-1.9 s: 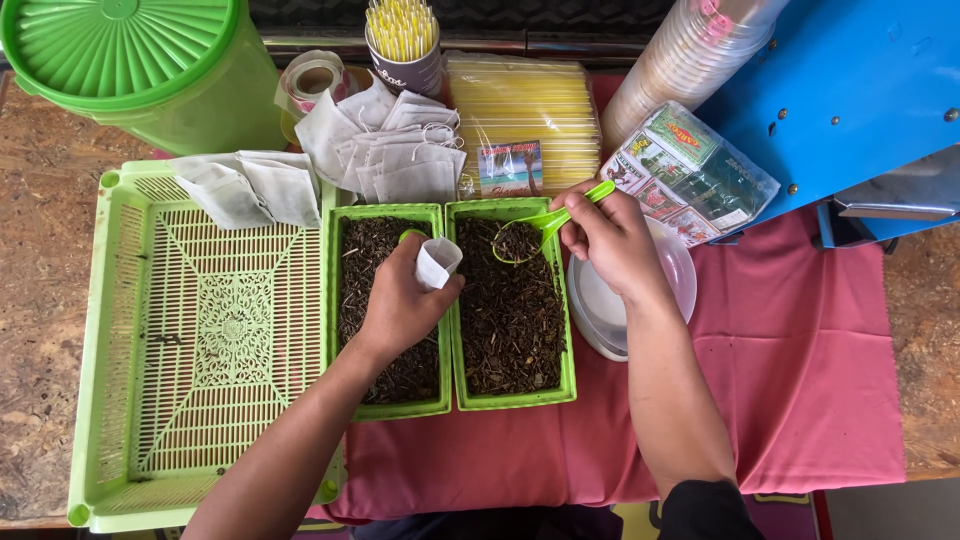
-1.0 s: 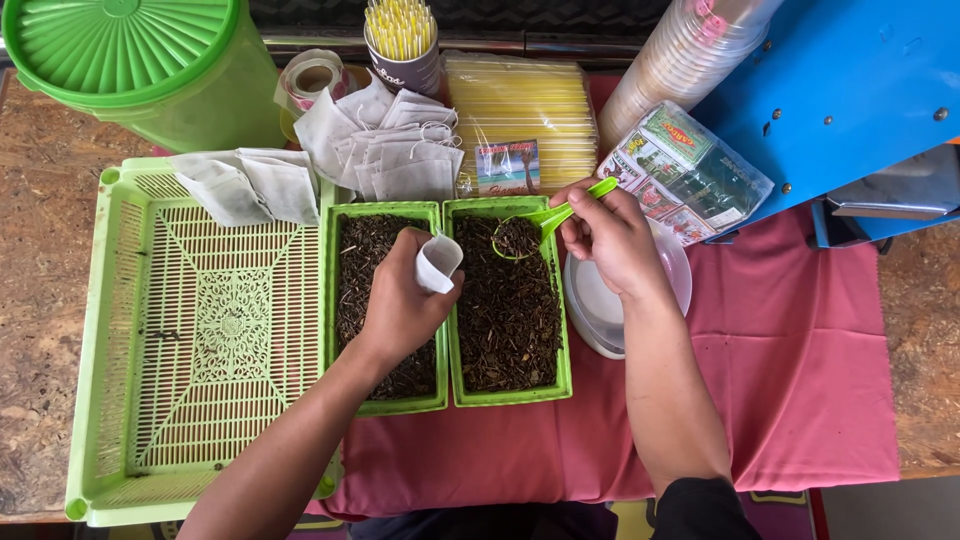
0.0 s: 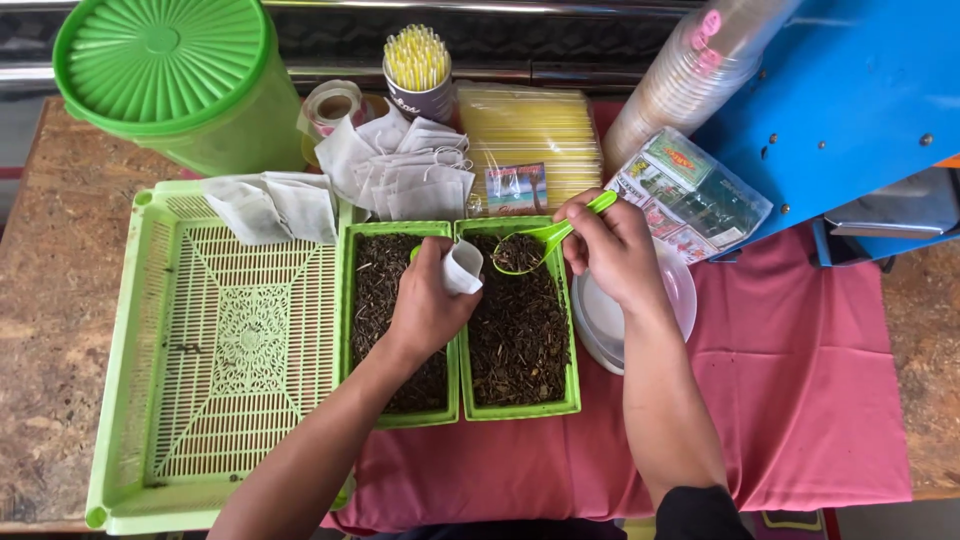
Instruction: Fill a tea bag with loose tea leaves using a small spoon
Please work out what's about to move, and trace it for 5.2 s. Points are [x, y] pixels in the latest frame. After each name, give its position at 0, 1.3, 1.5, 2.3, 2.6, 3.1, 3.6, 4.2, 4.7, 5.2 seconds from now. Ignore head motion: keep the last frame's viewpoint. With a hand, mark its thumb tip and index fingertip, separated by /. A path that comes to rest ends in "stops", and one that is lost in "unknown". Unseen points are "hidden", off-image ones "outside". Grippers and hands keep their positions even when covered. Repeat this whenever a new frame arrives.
white tea bag: [462, 267] [444, 268] [445, 268] [461, 283] stops
green plastic spoon: [554, 234] [564, 228] [561, 229] [527, 247] [511, 258] [507, 255] [503, 262] stops
left hand: [476, 283]/[450, 250] [467, 282]/[446, 259] [467, 284]/[447, 260] [486, 302]/[456, 265] [483, 302]/[456, 268] [498, 309]/[471, 248] [485, 307]/[464, 270] stops
right hand: [574, 208]/[559, 213] [584, 208]/[569, 214] [581, 208]/[566, 215] [549, 222]/[534, 226] [524, 239]/[513, 245] [522, 240]/[510, 245] [514, 246]/[503, 254] [511, 248]/[503, 256] [511, 247]/[500, 252] [520, 246]/[509, 254]

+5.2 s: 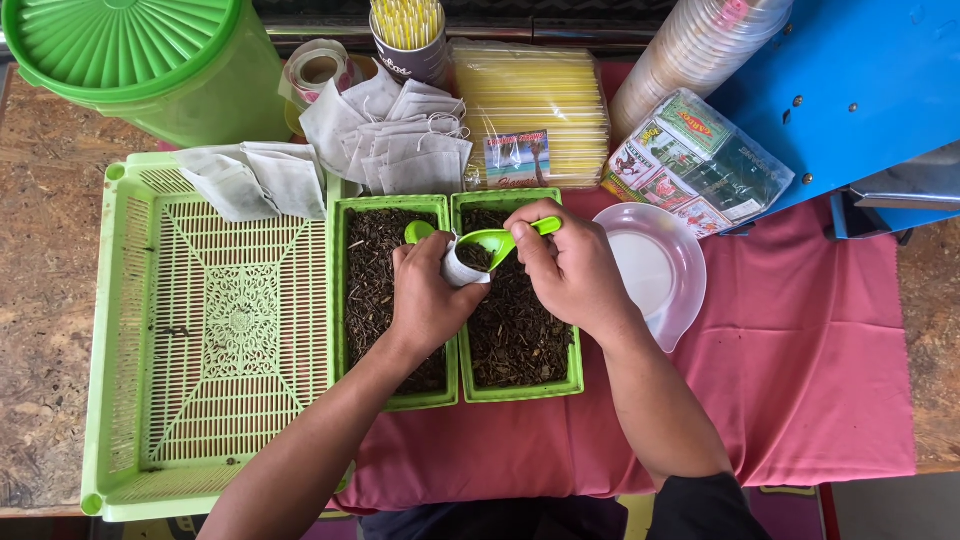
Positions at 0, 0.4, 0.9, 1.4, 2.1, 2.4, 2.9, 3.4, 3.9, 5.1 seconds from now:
white tea bag: [463, 266] [462, 266] [457, 262] [458, 262] [459, 265] [449, 253] [449, 255] [451, 255] [434, 255] [439, 256]
green plastic spoon: [502, 241] [503, 242] [499, 236] [488, 247] [494, 253] [545, 212] [531, 229] [525, 244] [537, 233] [563, 219]
left hand: [484, 284]/[462, 252] [486, 282]/[461, 253] [482, 268]/[452, 254] [475, 277]/[453, 241] [468, 277]/[442, 222] [462, 274]/[438, 226] [454, 275]/[435, 225] [454, 271]/[437, 226] [442, 278]/[432, 229] [449, 275]/[435, 226]
right hand: [522, 223]/[510, 232] [524, 224]/[512, 234] [516, 223]/[502, 221] [500, 252]/[484, 244] [507, 248]/[491, 241] [559, 206]/[550, 196] [535, 226]/[528, 223] [526, 242]/[519, 243] [547, 214]/[539, 221] [583, 194]/[565, 201]

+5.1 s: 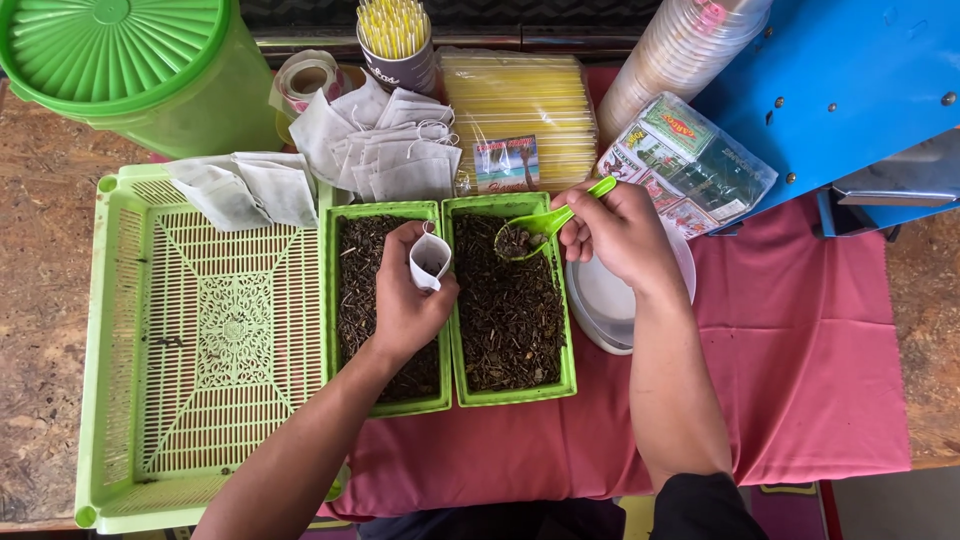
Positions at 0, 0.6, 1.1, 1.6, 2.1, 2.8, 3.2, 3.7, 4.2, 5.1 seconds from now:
green plastic spoon: [552, 222] [551, 224] [548, 219] [536, 213] [520, 233] [535, 216] [515, 241] [538, 228] [550, 217] [547, 220]
right hand: [571, 197]/[554, 204] [570, 198]/[554, 205] [572, 196]/[552, 198] [546, 199]/[537, 205] [525, 212]/[522, 219] [548, 198]/[537, 203] [519, 222]/[514, 232] [551, 206]/[540, 214] [566, 197]/[553, 202] [567, 193]/[552, 200]

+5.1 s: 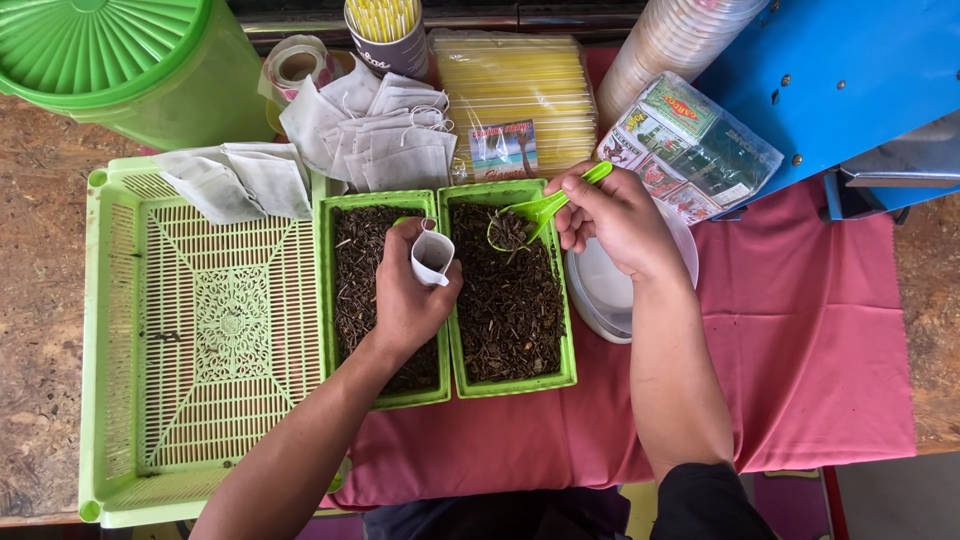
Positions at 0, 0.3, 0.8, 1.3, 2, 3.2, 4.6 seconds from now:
white tea bag: [430, 256] [426, 256] [435, 256] [448, 269] [448, 267] [447, 265] [442, 258]
green plastic spoon: [545, 208] [549, 204] [522, 220] [496, 236] [494, 235] [485, 241] [515, 218]
left hand: [453, 266]/[427, 225] [450, 262]/[420, 224] [459, 269]/[428, 229] [464, 280]/[437, 246] [466, 282]/[443, 250] [467, 274]/[444, 254] [465, 266]/[439, 250]
right hand: [565, 180]/[549, 187] [570, 176]/[553, 182] [545, 191]/[528, 198] [512, 217]/[498, 221] [505, 218]/[493, 224] [498, 227]/[486, 226] [535, 212]/[516, 208]

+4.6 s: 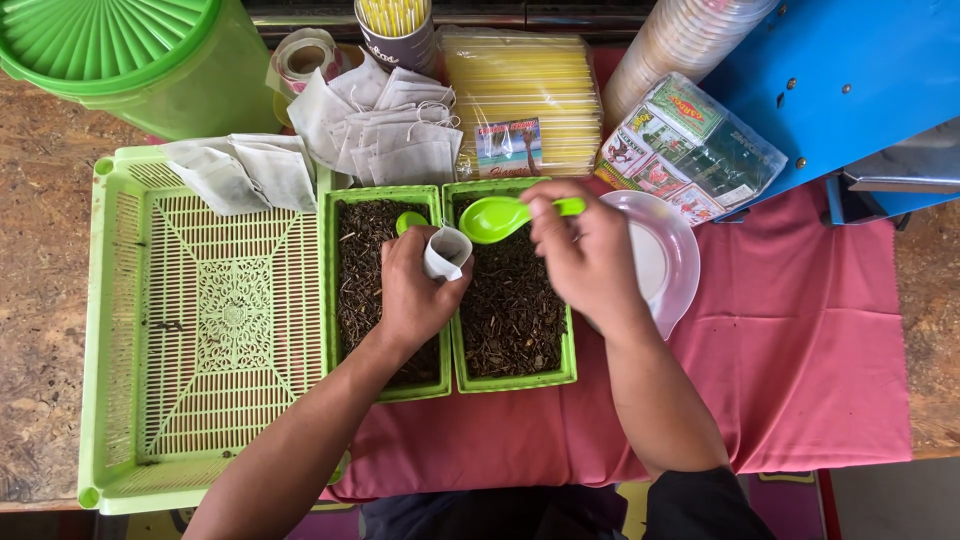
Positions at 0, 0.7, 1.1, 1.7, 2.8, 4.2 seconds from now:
white tea bag: [446, 253] [441, 255] [437, 255] [479, 258] [480, 247] [479, 245]
green plastic spoon: [521, 213] [529, 204] stops
left hand: [468, 262]/[443, 246] [461, 261]/[438, 245] [458, 267]/[433, 250] [497, 292]/[462, 209] [488, 276]/[470, 276] [479, 260]/[469, 259]
right hand: [540, 208]/[522, 204] [556, 181]/[564, 149] [439, 276]/[439, 255] [504, 253]/[491, 253] [497, 247]/[496, 242] [487, 244]/[493, 244]

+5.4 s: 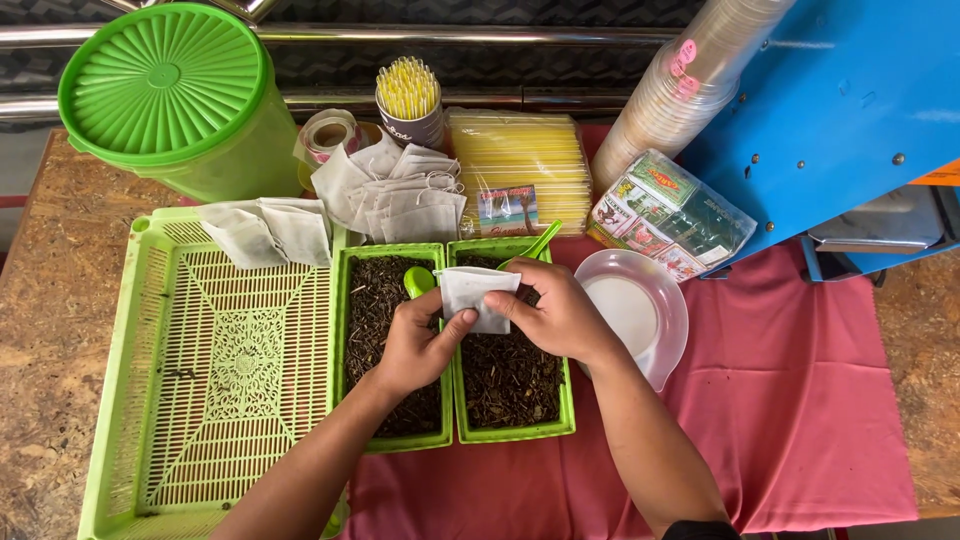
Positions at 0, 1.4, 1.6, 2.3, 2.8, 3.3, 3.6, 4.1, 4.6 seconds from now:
left hand: [479, 303]/[477, 307] [484, 321]/[476, 296] [480, 316]/[475, 306] [469, 317]/[464, 312] stops
right hand: [484, 294]/[495, 301] [486, 310]/[484, 298] [483, 325]/[476, 289] [494, 312]/[491, 293] [491, 310]/[495, 296] [492, 298]/[489, 283] [492, 300]/[493, 289] [487, 313]/[491, 302] [496, 298]/[494, 291]

